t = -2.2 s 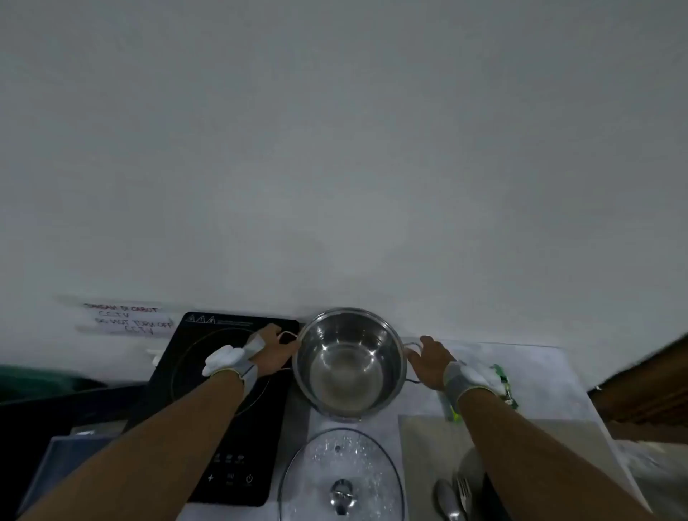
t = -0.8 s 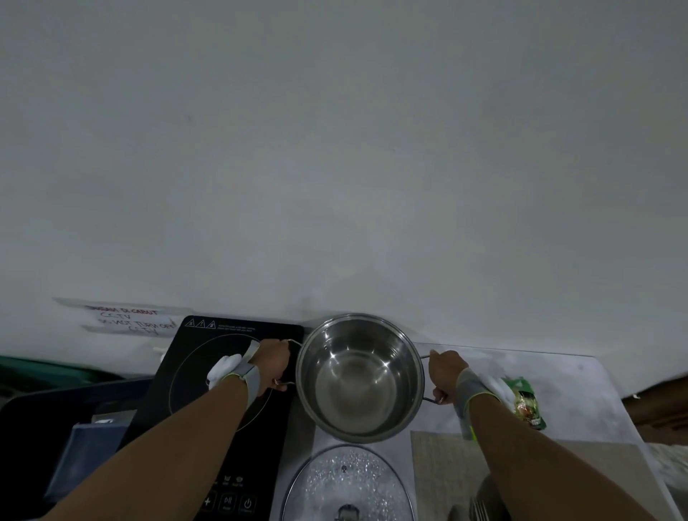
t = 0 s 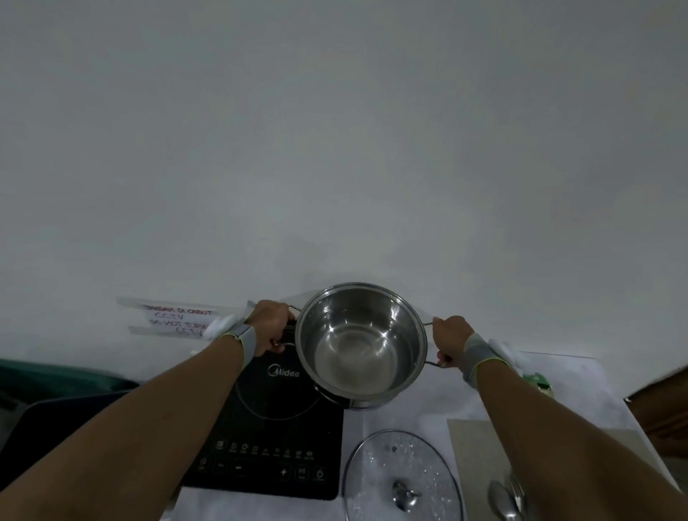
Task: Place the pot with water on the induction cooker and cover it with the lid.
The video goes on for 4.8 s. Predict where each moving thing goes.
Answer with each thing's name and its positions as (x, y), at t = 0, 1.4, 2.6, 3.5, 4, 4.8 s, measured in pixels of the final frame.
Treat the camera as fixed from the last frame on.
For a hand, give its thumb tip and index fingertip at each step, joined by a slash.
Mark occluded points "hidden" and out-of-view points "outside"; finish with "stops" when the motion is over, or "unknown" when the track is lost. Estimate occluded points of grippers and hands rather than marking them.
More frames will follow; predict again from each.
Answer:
stainless steel pot: (361, 344) (286, 354) stops
glass pot lid: (403, 492) (403, 492) (403, 492) (415, 481) (421, 374) (361, 329)
left hand: (286, 317)/(296, 323) (210, 327)/(222, 331) (211, 327)/(216, 330) (209, 325)/(220, 323) stops
right hand: (436, 318)/(435, 336) (358, 334)/(353, 347) (407, 452)/(414, 450) (419, 480)/(417, 471) (419, 359)/(420, 364) (354, 302)/(357, 311)

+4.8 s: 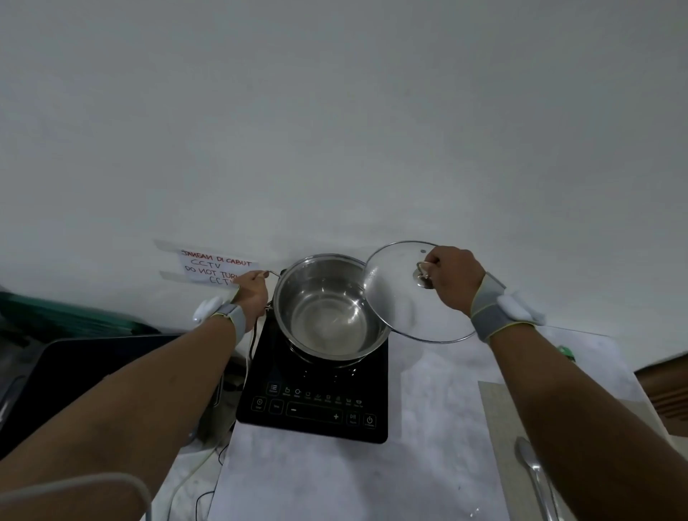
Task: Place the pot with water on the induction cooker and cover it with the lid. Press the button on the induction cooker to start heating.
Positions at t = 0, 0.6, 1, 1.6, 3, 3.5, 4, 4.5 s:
glass pot lid: (423, 290) (339, 297) (330, 305) (330, 305) (336, 305) stops
left hand: (259, 274)/(268, 274) (258, 274)/(267, 273) (258, 273)/(266, 273) (257, 274)/(266, 273) (267, 400)/(256, 372) (270, 450)/(255, 394) (273, 448)/(258, 392) (281, 449)/(261, 392)
right hand: (423, 263)/(425, 272) (342, 274)/(345, 276) (338, 282)/(338, 289) (336, 287)/(336, 290) (376, 399)/(378, 372) (379, 466)/(384, 415) (373, 473)/(381, 414) (370, 476)/(374, 413)

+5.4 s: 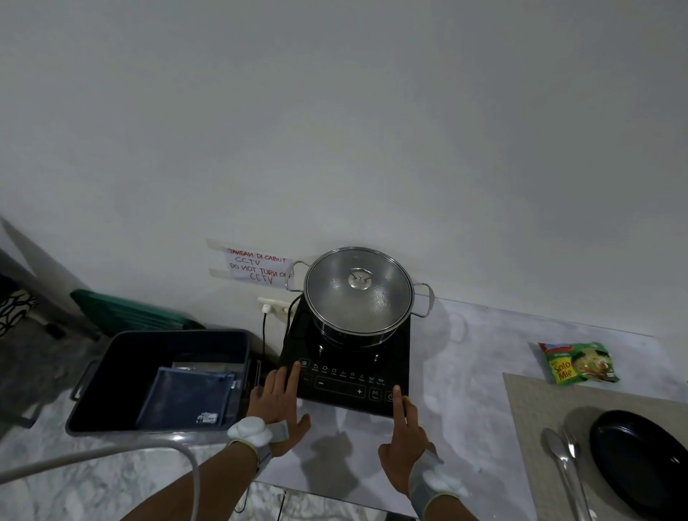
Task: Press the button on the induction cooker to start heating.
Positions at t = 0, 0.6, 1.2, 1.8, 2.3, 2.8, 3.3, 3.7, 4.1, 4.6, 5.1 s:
left hand: (312, 411)/(294, 359) (312, 411)/(297, 355) (310, 410)/(297, 355) (310, 410)/(295, 354) (312, 408)/(301, 351) (314, 407)/(300, 351) (314, 408)/(300, 351) (316, 408)/(301, 348) (309, 419)/(293, 355) (299, 426)/(285, 365) (299, 428)/(285, 370)
right hand: (385, 443)/(400, 382) (384, 440)/(398, 380) (384, 439)/(396, 380) (386, 442)/(398, 383) (388, 442)/(398, 382) (387, 440)/(398, 382) (386, 440)/(397, 381) (385, 439)/(396, 381) (385, 441)/(396, 381) (390, 453)/(397, 397) (391, 455)/(393, 405)

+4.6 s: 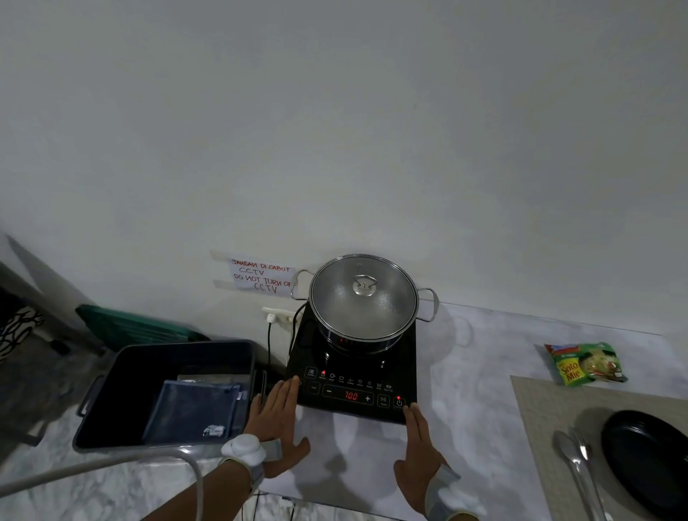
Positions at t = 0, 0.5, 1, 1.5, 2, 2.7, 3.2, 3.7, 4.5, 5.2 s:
left hand: (308, 435)/(292, 375) (308, 438)/(292, 379) (308, 435)/(294, 380) (299, 451)/(291, 406) (305, 459)/(294, 415) (307, 453)/(291, 402) (306, 450)/(291, 399) (309, 438)/(295, 388) (310, 434)/(291, 386) (319, 383)/(303, 334)
right hand: (401, 461)/(406, 403) (402, 463)/(402, 411) (402, 462)/(402, 410) (406, 465)/(401, 417) (405, 460)/(401, 415) (403, 460)/(399, 416) (405, 455)/(403, 412) (402, 458)/(402, 415) (401, 452)/(406, 409) (405, 399)/(413, 370)

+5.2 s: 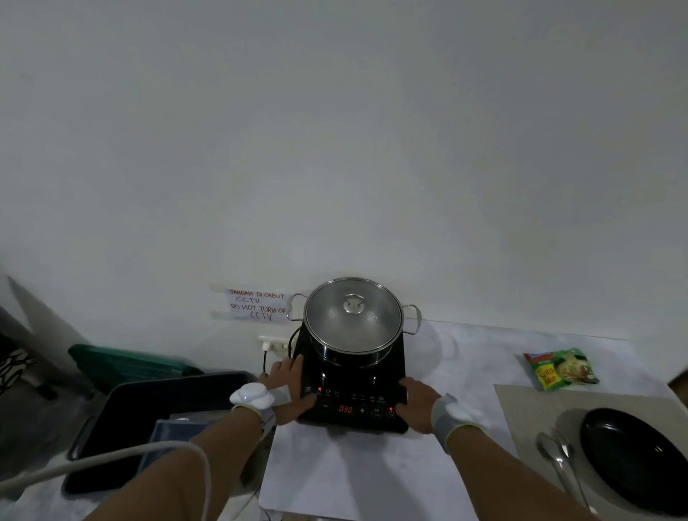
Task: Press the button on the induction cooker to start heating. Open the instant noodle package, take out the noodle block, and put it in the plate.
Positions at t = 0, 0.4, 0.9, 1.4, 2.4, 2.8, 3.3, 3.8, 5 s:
green instant noodle packet: (561, 368) (561, 368) (561, 368) (561, 368) (561, 368) (561, 368) (561, 368) (566, 368) (572, 343)
left hand: (316, 394)/(300, 351) (342, 303)/(326, 260) (392, 227)/(376, 192) (480, 165)/(460, 127) (595, 217)/(566, 184) (600, 280)/(573, 248) (604, 342)/(569, 313) (569, 374)/(539, 343) (580, 364)/(555, 335)
right hand: (396, 404)/(402, 379) (409, 300)/(421, 280) (440, 217)/(459, 194) (529, 164)/(544, 142) (635, 214)/(635, 195) (640, 279)/(643, 263) (627, 347)/(623, 332) (608, 369)/(590, 359) (591, 341)/(592, 343)

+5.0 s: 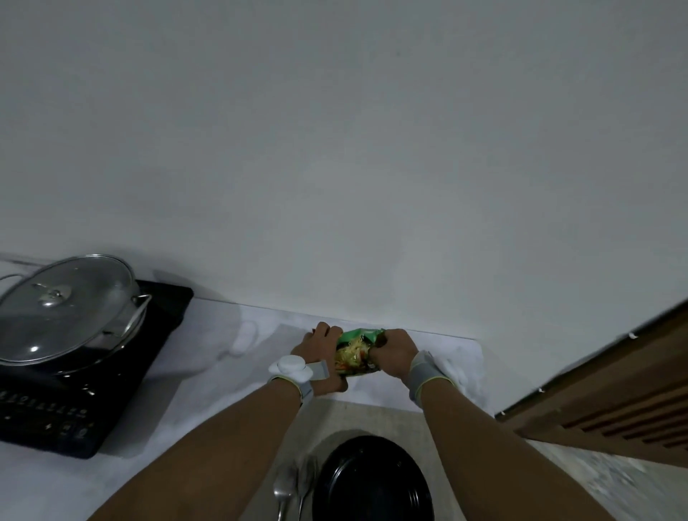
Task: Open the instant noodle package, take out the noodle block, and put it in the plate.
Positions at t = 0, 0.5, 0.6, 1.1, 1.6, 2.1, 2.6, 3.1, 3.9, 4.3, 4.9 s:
green instant noodle packet: (354, 352) (328, 333) (322, 335) (311, 327) (309, 347) (315, 362) (320, 372) (327, 376) (326, 377) (323, 369) (325, 354)
dry yellow noodle block: hidden hidden hidden (360, 329) (414, 371) (379, 472) outside outside outside stops
left hand: (342, 383)/(339, 340) (315, 370)/(309, 324) (307, 372)/(302, 325) (291, 364)/(284, 321) (287, 382)/(280, 336) (294, 398)/(290, 348) (296, 409)/(294, 361) (302, 408)/(301, 360) (301, 399)/(305, 360) (299, 386)/(312, 345) (298, 374)/(304, 335)
right hand: (372, 353)/(371, 355) (351, 322)/(353, 320) (350, 317)/(352, 321) (397, 302)/(394, 302) (462, 355)/(459, 349) (418, 452)/(407, 458) (402, 503)/(403, 502) (400, 519)/outside (361, 366)/(355, 369) (355, 375)/(344, 383) (370, 353)/(368, 367)

